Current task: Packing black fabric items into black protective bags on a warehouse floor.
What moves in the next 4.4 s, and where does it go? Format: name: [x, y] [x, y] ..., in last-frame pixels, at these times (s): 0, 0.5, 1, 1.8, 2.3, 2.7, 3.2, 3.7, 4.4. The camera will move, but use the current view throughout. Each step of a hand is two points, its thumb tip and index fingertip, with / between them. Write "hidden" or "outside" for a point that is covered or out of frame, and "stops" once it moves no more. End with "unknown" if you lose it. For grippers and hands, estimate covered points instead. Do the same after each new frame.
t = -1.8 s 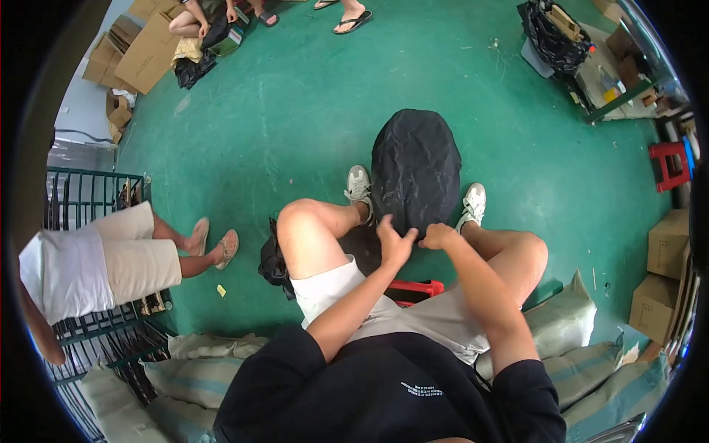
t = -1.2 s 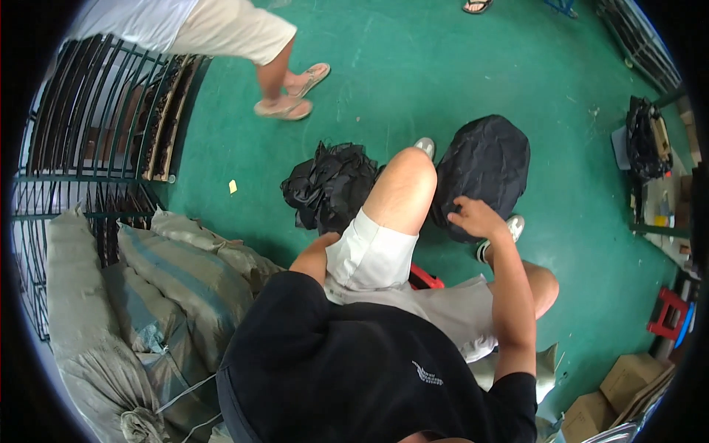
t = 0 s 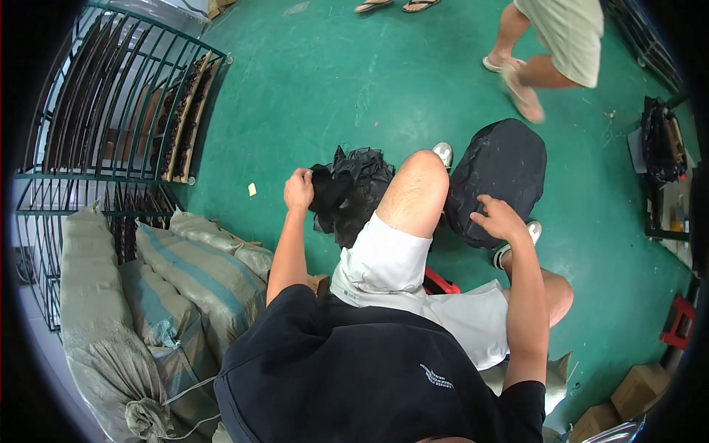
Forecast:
black fabric cover: [330, 194] [444, 90] [553, 198] [570, 183] [550, 172] [543, 163] [550, 174] [562, 185] [533, 183]
left hand: [307, 172]/[304, 172] [477, 163]/[490, 162] [512, 270]/[517, 247] [553, 137]/[560, 157] [541, 151]/[556, 145] [530, 130]/[550, 135] [522, 140]/[529, 137] [539, 206]/[552, 154] [504, 115]/[524, 134]
right hand: [475, 215]/[482, 198] [489, 186]/[490, 179] [534, 191]/[548, 184] [578, 177]/[604, 169] [556, 172]/[577, 151] [559, 169]/[559, 160] [577, 188]/[576, 175] [581, 191]/[571, 169] [592, 212]/[583, 197]

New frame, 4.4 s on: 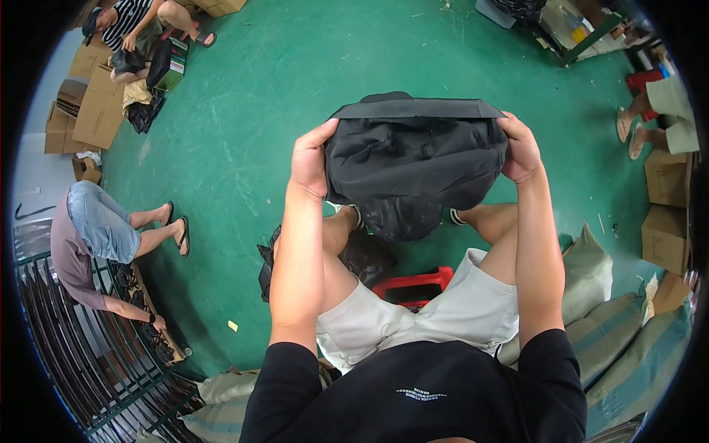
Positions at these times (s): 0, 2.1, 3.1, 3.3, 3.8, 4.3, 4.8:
black fabric cover: [414, 152] [397, 222] [393, 170] [392, 169] [397, 167] [387, 168] [394, 165]
left hand: [331, 120]/[365, 118] [310, 212]/[338, 190] [337, 129]/[339, 139] [337, 143]/[339, 150] [372, 183]/[364, 186] [367, 206]/[371, 214] [383, 211]/[385, 224]
right hand: [496, 116]/[475, 112] [475, 202]/[456, 187] [426, 110]/[425, 118] [432, 122]/[427, 128] [436, 188]/[439, 192] [424, 197]/[427, 205] [427, 211]/[429, 226]

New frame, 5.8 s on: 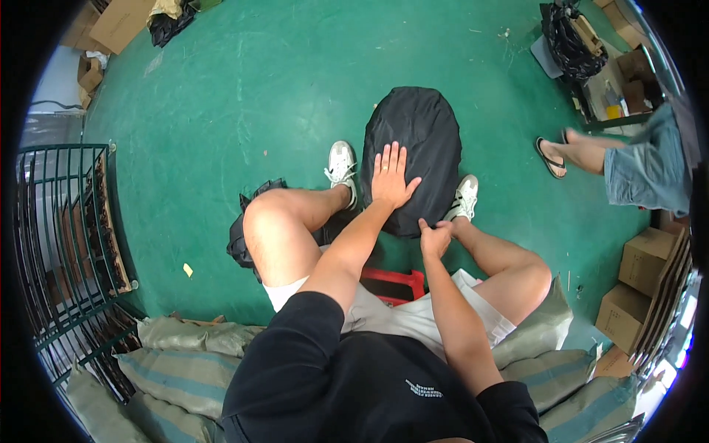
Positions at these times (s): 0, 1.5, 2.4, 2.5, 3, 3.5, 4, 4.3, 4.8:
black fabric cover: [413, 155] [500, 178] stops
black fabric cover: hidden [277, 232] [252, 219] [240, 206] [470, 107] [503, 142] [511, 110] [494, 109] [466, 128]
left hand: [419, 178]/[402, 147] [289, 231]/[281, 234] [235, 203]/[227, 205] [224, 185]/[214, 195] [477, 191]/[476, 183] [483, 128]/[473, 125] [492, 130]/[472, 99] [458, 100]/[468, 101] [442, 99]/[468, 93]
right hand: [422, 220]/[429, 230] [468, 205]/[470, 189] [430, 187]/[430, 163] [430, 187]/[430, 162] [463, 145]/[442, 141] [518, 124]/[500, 107] [462, 147]/[484, 117] [478, 135]/[498, 113] [532, 128]/[564, 133]

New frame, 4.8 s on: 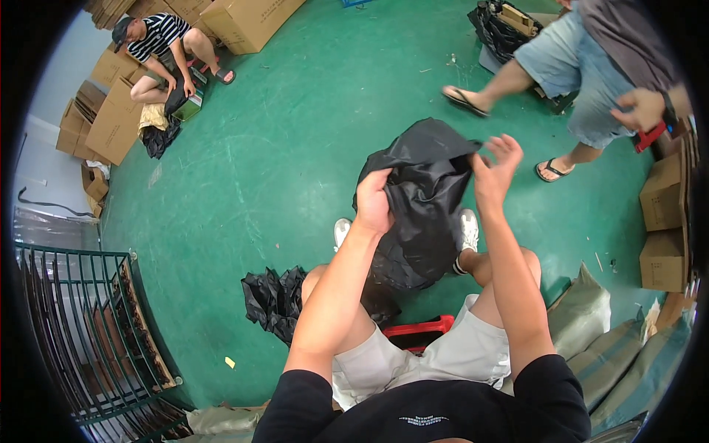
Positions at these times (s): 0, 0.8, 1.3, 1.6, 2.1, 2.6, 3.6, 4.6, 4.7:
black fabric cover: [421, 183] [424, 185] [419, 169] [415, 153] [422, 159] [388, 156] [413, 244] [457, 196] [456, 200]
left hand: [388, 168]/[408, 153] [365, 158]/[378, 149] [369, 156]/[358, 152] [341, 152]/[332, 166] [340, 153]/[326, 166] [330, 140]/[360, 158] [398, 215]/[417, 208] [424, 178]/[436, 186] [425, 180]/[436, 188]
right hand: [484, 152]/[516, 139] [480, 155]/[472, 153] [475, 166]/[464, 146] [495, 159]/[499, 151] [509, 162]/[513, 159] [442, 203]/[453, 196] [446, 206]/[411, 197] [501, 147]/[470, 138] [499, 146]/[469, 137]

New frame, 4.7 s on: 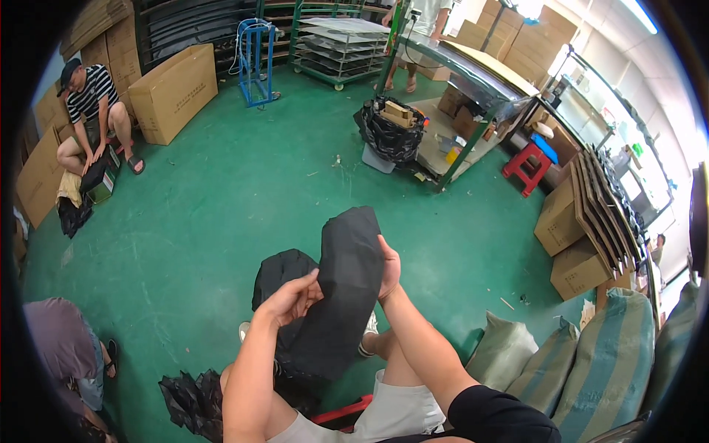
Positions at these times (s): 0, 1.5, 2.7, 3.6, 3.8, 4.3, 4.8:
black fabric cover: [343, 288] [303, 256] [308, 257] [293, 252] [293, 254] [299, 252] [287, 258]
left hand: [313, 274]/[325, 281] [236, 252]/[231, 225] [232, 246]/[241, 221] [252, 252]/[261, 241] [252, 254]/[263, 242] [272, 246]/[281, 240] [262, 269]/[266, 270]
right hand: [377, 235]/[349, 232] [369, 244]/[357, 232] [379, 235]/[367, 219] [366, 235]/[350, 226] [350, 242]/[342, 225] [341, 224]/[337, 221] [328, 260]/[325, 259]

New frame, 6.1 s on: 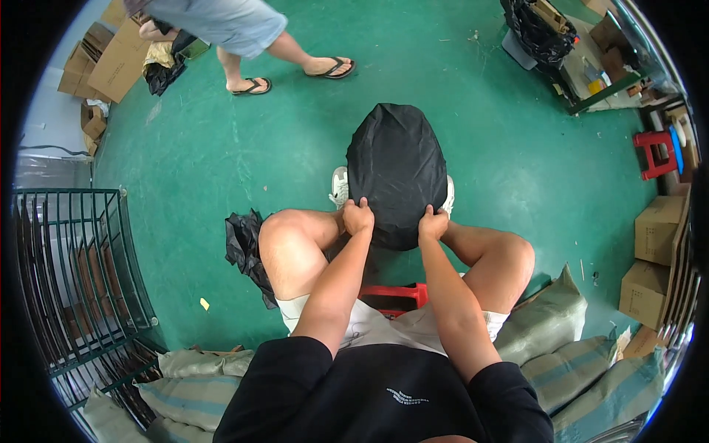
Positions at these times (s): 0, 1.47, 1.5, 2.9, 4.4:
black fabric cover: [397, 174] [402, 173] [401, 173] [379, 157] [379, 157]
black fabric cover: hidden hidden hidden [265, 248] [387, 230]
left hand: [363, 198]/[354, 203] [406, 211]/[386, 185] [408, 216]/[389, 189] [274, 242]/[266, 249] [268, 345]/[251, 342]
right hand: [429, 206]/[438, 210] [422, 185]/[442, 168] [424, 188]/[445, 173] [449, 197]/[447, 177] [366, 227]/[382, 163]

